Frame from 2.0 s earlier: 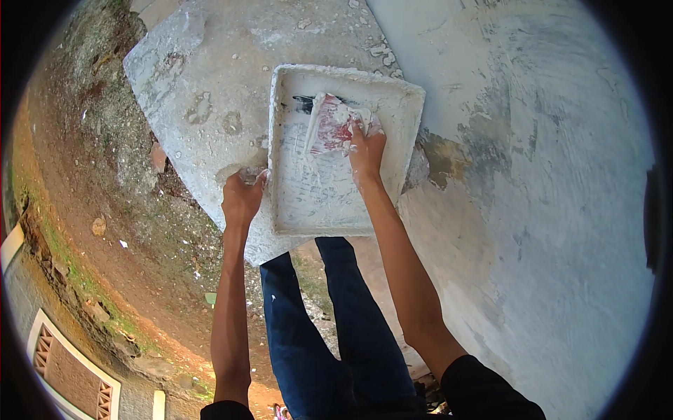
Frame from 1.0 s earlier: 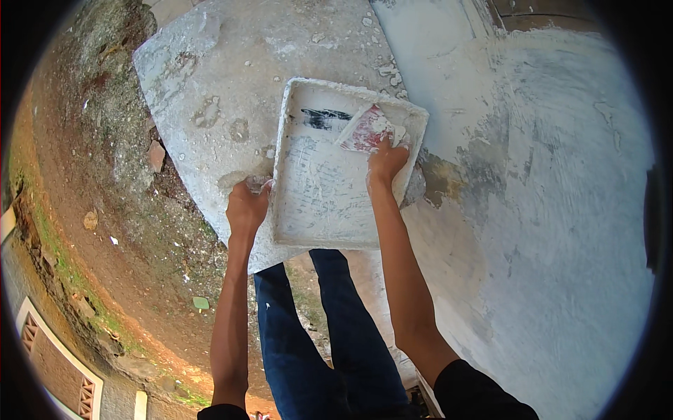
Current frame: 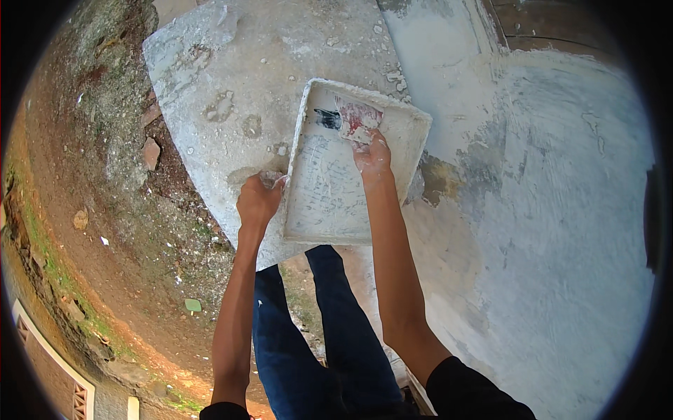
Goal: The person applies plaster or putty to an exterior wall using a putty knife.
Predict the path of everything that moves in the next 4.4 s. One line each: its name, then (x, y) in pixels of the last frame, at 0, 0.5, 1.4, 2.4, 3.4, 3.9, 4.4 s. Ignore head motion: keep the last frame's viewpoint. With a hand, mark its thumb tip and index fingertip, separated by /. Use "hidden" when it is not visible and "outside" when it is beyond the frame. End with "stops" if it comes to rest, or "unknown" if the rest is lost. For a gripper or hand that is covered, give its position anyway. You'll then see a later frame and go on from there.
red putty scraper: (359, 120) (363, 122) (370, 152) (376, 190) (371, 199) (360, 195) (364, 195)
right hand: (369, 127)/(367, 120) (375, 130)/(370, 121) (385, 161)/(383, 154) (375, 212)/(387, 200) (363, 219)/(376, 201) (365, 205)/(371, 194) (357, 216)/(363, 195)

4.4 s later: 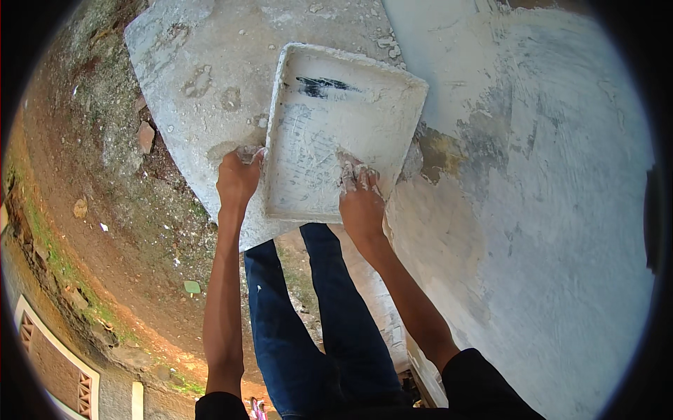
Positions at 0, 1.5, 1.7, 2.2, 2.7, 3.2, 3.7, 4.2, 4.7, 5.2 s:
red putty scraper: (352, 168) (359, 184) (356, 177) (359, 177) (363, 168) (372, 150) (355, 124) (368, 124) (391, 90) (388, 89)
right hand: (345, 191)/(352, 168) (350, 214)/(349, 195) (348, 207)/(345, 194) (351, 204)/(349, 191) (358, 192)/(359, 178) (360, 185)/(363, 171) (349, 157)/(348, 142) (360, 146)/(365, 132) (380, 105)/(389, 93) (391, 106)/(390, 90)

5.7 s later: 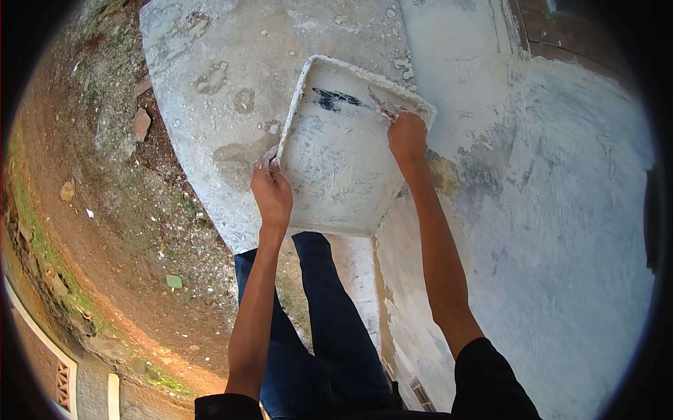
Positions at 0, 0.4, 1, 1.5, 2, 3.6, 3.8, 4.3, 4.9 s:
red putty scraper: (385, 107) (396, 115) (379, 125) (383, 160) (331, 207) (325, 194) (334, 184) (324, 187) (319, 206)
left hand: (274, 164)/(274, 152) (273, 166)/(273, 156) (272, 164)/(269, 157) (275, 163)/(271, 157) (274, 163)/(273, 156) (288, 232)/(290, 226) (297, 233)/(295, 227) (299, 231)/(297, 226) (296, 231)/(290, 223)
right hand: (395, 123)/(397, 125) (397, 129)/(397, 131) (390, 137)/(395, 139) (383, 175)/(388, 180) (333, 225)/(336, 227) (341, 199)/(349, 188) (345, 194)/(357, 180) (335, 194)/(347, 179) (334, 211)/(338, 197)

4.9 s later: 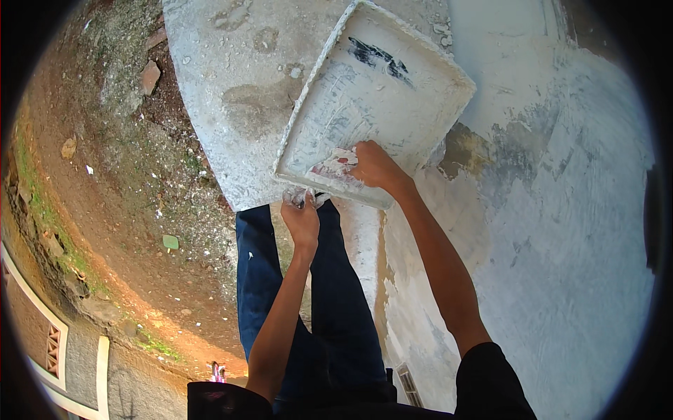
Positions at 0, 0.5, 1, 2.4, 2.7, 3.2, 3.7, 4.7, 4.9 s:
red putty scraper: (335, 166) (345, 156) (317, 153) (304, 162) (325, 165) (367, 175) (363, 180) (394, 108) (406, 89)
left hand: (307, 191)/(300, 182) (310, 191)/(306, 185) (275, 186)/(275, 181) (267, 181)/(266, 174) (268, 179)/(266, 175) (319, 200)/(318, 195) (334, 199)/(332, 196) (262, 133)/(263, 119) (291, 77)/(289, 67)
right hand: (352, 173)/(357, 159) (356, 166)/(369, 149) (331, 163)/(345, 152) (323, 167)/(329, 156) (343, 171)/(350, 158) (379, 185)/(386, 173) (378, 189)/(382, 178) (400, 114)/(397, 107) (407, 99)/(407, 96)

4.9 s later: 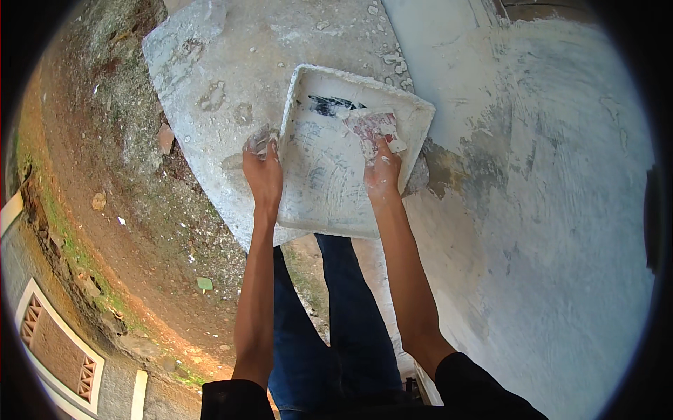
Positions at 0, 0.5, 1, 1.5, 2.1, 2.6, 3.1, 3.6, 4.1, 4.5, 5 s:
red putty scraper: (373, 129) (373, 131) (366, 123) (352, 113) (336, 118) (339, 111) (360, 115) (386, 131) (390, 118) (358, 108) (335, 103)
left hand: (271, 145)/(269, 135) (294, 114)/(291, 105) (296, 115)/(294, 102) (295, 114)/(293, 101) (292, 116)/(292, 112) (288, 114)/(290, 114) (289, 113)/(292, 112) (289, 113)/(292, 109) (288, 113)/(290, 109) (289, 111)/(292, 109) (282, 113)/(289, 123)
right hand: (375, 139)/(377, 136) (371, 130)/(376, 137) (363, 126)/(370, 128) (349, 117)/(356, 117) (336, 127)/(340, 122) (338, 117)/(338, 111) (355, 126)/(357, 118) (375, 142)/(385, 137) (377, 130)/(388, 128) (343, 121)/(344, 122) (330, 122)/(332, 119)

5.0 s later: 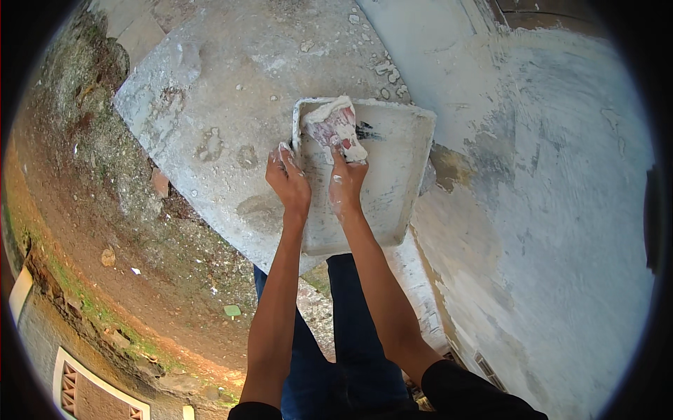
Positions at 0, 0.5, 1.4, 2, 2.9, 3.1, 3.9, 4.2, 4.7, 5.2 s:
red putty scraper: (333, 126) (347, 142) (335, 132) (334, 130) (391, 145) (388, 139) (388, 137) (387, 136) (389, 140) (378, 136)
right hand: (333, 148)/(334, 143) (349, 154)/(352, 145) (338, 147)/(340, 141) (335, 134)/(341, 129) (394, 152)/(397, 144) (389, 142)/(395, 139) (391, 145)/(395, 145) (389, 138)/(393, 141) (387, 143)/(393, 142) (379, 140)/(386, 139)

